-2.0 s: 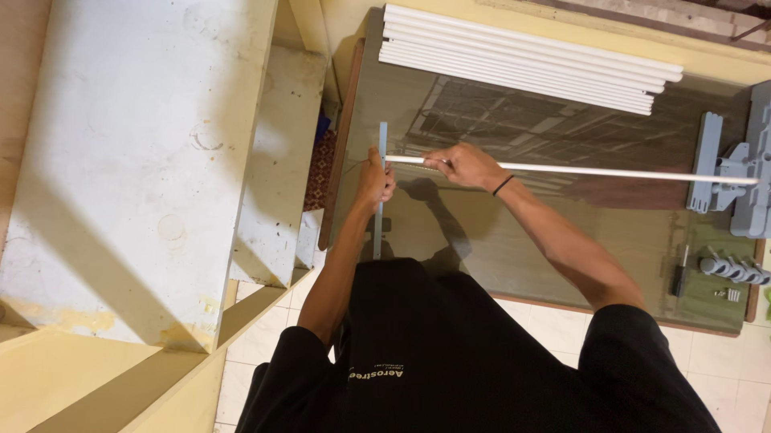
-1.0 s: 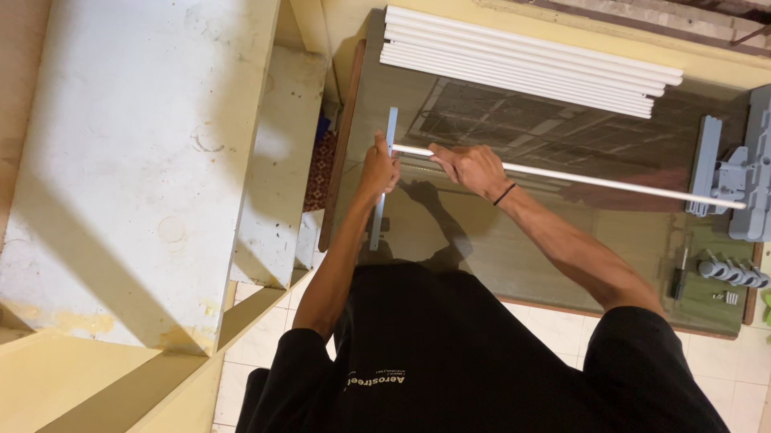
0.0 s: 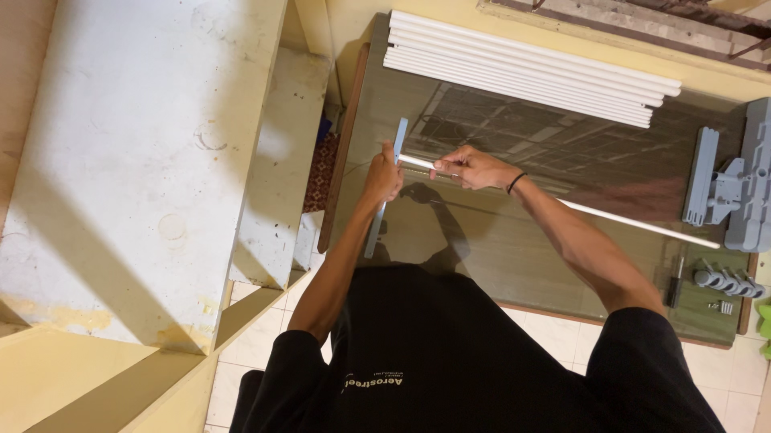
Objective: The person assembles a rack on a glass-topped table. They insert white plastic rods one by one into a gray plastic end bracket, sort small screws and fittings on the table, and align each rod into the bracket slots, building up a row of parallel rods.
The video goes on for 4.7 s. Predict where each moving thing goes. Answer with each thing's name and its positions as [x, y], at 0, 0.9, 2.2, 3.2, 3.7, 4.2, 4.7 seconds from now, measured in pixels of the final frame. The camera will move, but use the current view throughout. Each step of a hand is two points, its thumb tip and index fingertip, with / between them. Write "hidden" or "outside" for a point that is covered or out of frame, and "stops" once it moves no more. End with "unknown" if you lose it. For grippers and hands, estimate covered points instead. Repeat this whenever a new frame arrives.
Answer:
gray plastic end bracket: [387, 186] [387, 186] [370, 191] [365, 169] stops
white plastic rod: [557, 201] [560, 185] [508, 175] [502, 162] stops
white plastic rod: hidden [514, 97] [514, 97] [511, 85] [509, 91] [505, 108] [491, 108]
left hand: [385, 140]/[395, 172] [381, 139]/[394, 171] [372, 168]/[369, 165] [399, 176]/[398, 168] [403, 154]/[405, 146] [412, 170]/[413, 164] [428, 150]/[422, 137]
right hand: [435, 164]/[433, 180] [434, 168]/[431, 161] [402, 167]/[407, 168] [453, 110]/[459, 88] [452, 106]/[458, 92] [454, 116]/[455, 107] [456, 123]/[448, 113]

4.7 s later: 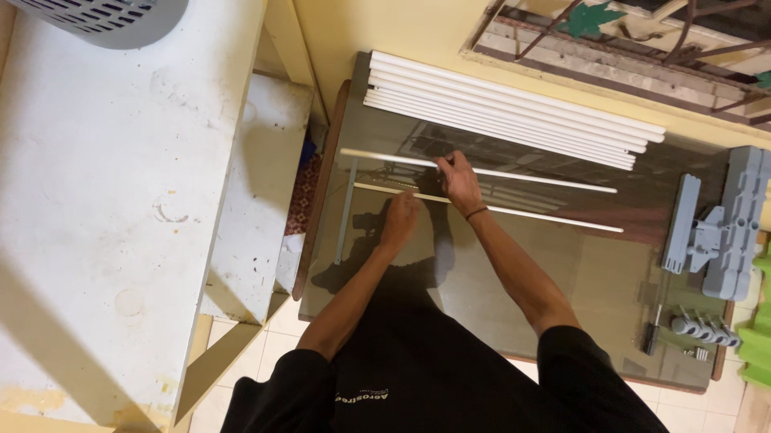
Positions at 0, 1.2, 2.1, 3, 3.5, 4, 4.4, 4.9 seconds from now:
gray plastic end bracket: [347, 212] [347, 212] [347, 212] [347, 212] [348, 191] [365, 226] [367, 243] [368, 237]
white plastic rod: [488, 207] [488, 207] [488, 207] [488, 207] [488, 207] [505, 212] stops
white plastic rod: [479, 171] [565, 424] outside outside [535, 394] [532, 367] [538, 329] [512, 324]
left hand: [416, 202]/[410, 187] [413, 288]/[411, 275] [410, 344]/[408, 335] [362, 282]/[360, 270] [353, 227]/[337, 216] [361, 227]/[364, 224] [359, 238]/[368, 249] [358, 234]/[374, 238]
right hand: [446, 173]/[437, 163] [461, 319]/[448, 323] [448, 377]/[433, 374] [408, 319]/[406, 311] [436, 291]/[433, 286] [427, 286]/[420, 288] [414, 268]/[409, 262] [417, 266]/[409, 255]

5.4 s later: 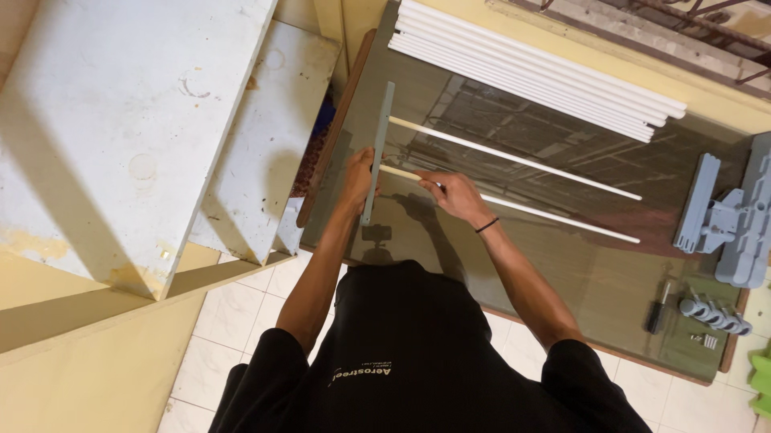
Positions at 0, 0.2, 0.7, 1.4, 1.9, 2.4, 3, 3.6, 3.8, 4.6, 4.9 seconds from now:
gray plastic end bracket: [378, 154] [378, 150] [383, 145] [393, 153] [401, 151] [398, 149] [409, 145] [404, 150] [406, 150] stops
white plastic rod: [514, 158] [511, 149] [518, 145] [523, 157] [531, 150] [530, 157] [538, 157] [533, 163] stops
white plastic rod: [508, 203] [506, 210] [513, 207] [520, 195] [527, 204] [534, 206] [526, 210] [526, 209] [528, 210] [527, 220] [527, 213]
left hand: [368, 147]/[384, 159] [367, 143]/[383, 154] [373, 137]/[388, 150] [381, 135]/[393, 163] [391, 126]/[405, 162] [394, 122]/[403, 151] [403, 124]/[406, 161] [399, 129]/[409, 158] [402, 127]/[411, 157] [409, 125]/[417, 160] [406, 122]/[415, 159]
right hand: [422, 185]/[417, 175] [419, 181]/[415, 168] [425, 181]/[421, 168] [428, 177]/[428, 177] [433, 172]/[437, 187] [423, 179]/[435, 179] [428, 170]/[439, 192] [425, 182]/[426, 169] [426, 181]/[427, 170] [425, 172]/[441, 195] [424, 176]/[437, 181]

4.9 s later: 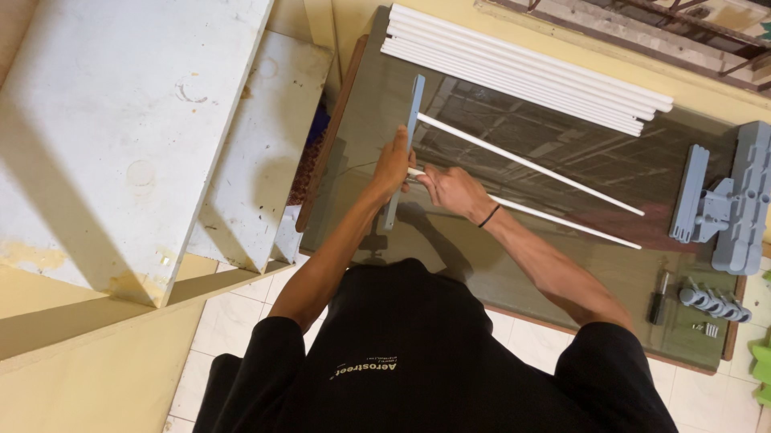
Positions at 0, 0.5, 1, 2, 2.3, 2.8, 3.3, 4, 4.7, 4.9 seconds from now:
gray plastic end bracket: [405, 152] [403, 152] [404, 155] [403, 157] [399, 151] [393, 158] [372, 163] [373, 135] [377, 126] [378, 126]
white plastic rod: [530, 165] [527, 162] [528, 162] [527, 158] [526, 150] [530, 155] [512, 157] [510, 139] stops
white plastic rod: [524, 209] [523, 209] [524, 207] [525, 207] [537, 200] [529, 193] [511, 194] [504, 175] stops
left hand: [400, 127]/[410, 162] [396, 126]/[408, 160] [397, 129]/[407, 160] [397, 132]/[420, 163] [393, 129]/[416, 160] [393, 137]/[402, 156] [376, 168]/[373, 152] [372, 165]/[365, 146] [377, 156]/[368, 135] [382, 156]/[366, 137]
right hand: [420, 178]/[434, 183] [416, 178]/[435, 182] [418, 175]/[430, 187] [418, 181]/[426, 190] [415, 177]/[423, 180] [411, 173]/[424, 174] [458, 189]/[460, 180] [457, 183]/[466, 160] [463, 156]/[481, 128] [472, 131]/[483, 112]

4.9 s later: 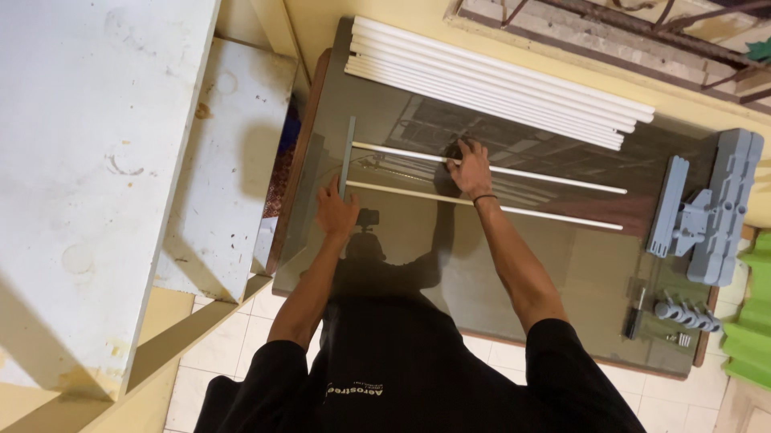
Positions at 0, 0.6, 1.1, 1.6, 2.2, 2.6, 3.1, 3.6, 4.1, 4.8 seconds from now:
gray plastic end bracket: [347, 162] [352, 176] [352, 176] [352, 176] [352, 176] [352, 176] [352, 176] [352, 176] [352, 179] [362, 200]
white plastic rod: [489, 167] [496, 172] [496, 172] [496, 172] [496, 172] [496, 172] [496, 172] [496, 172] [495, 172] [505, 183]
white plastic rod: [484, 206] [492, 210] [492, 210] [492, 210] [492, 210] [492, 210] [492, 210] [492, 210] [493, 208] [506, 220]
white plastic rod: [482, 111] [482, 111] [489, 115] [496, 132] [461, 201] [468, 275] [533, 348] [526, 335] [521, 347] [515, 321]
left hand: [353, 196]/[334, 176] [407, 199]/[403, 175] [403, 202]/[404, 180] [403, 205]/[404, 182] [348, 192]/[345, 177] [342, 245]/[323, 232] [379, 246]/[385, 236] [352, 238]/[351, 230] [351, 221]/[341, 219] [354, 203]/[360, 215]
right hand: [448, 162]/[460, 141] [451, 137]/[462, 109] [454, 124]/[460, 109] [463, 127]/[461, 123] [462, 197]/[450, 194] [432, 262]/[429, 252] [408, 265]/[404, 268] [405, 258]/[402, 256] [402, 258]/[398, 259] [386, 262]/[382, 257]

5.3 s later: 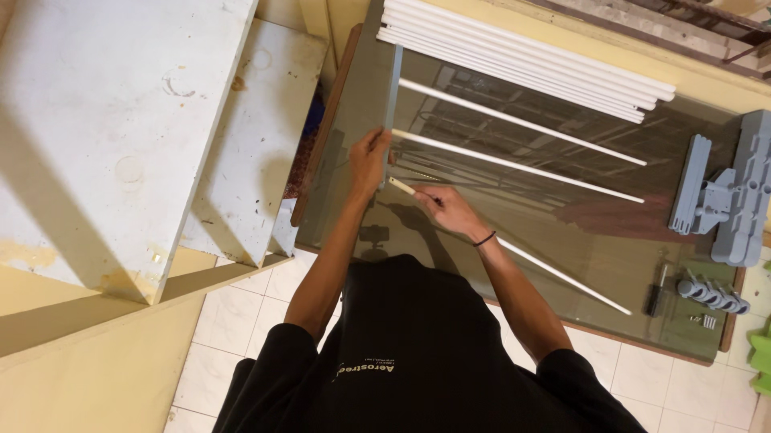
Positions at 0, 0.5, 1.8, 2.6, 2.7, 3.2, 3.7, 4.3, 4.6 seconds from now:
gray plastic end bracket: [390, 120] [382, 107] [390, 104] [403, 104] [397, 110] [392, 102] [394, 114] stops
white plastic rod: [523, 123] [512, 110] [518, 106] [528, 109] [524, 119] [520, 116] [521, 128] stops
white plastic rod: [508, 247] [500, 226] [502, 204] [506, 220] [504, 227] [499, 220] [498, 239] [503, 227] [503, 231]
left hand: [387, 132]/[388, 129] [378, 119]/[386, 116] [370, 122]/[396, 117] [381, 123]/[402, 119] [379, 122]/[400, 123] [373, 121]/[387, 143] [377, 128]/[388, 156] stops
right hand: [418, 198]/[410, 190] [406, 194]/[398, 184] [407, 198]/[400, 183] [399, 187]/[414, 211] [398, 184]/[412, 208] [396, 188]/[404, 195] [398, 187]/[421, 205] stops

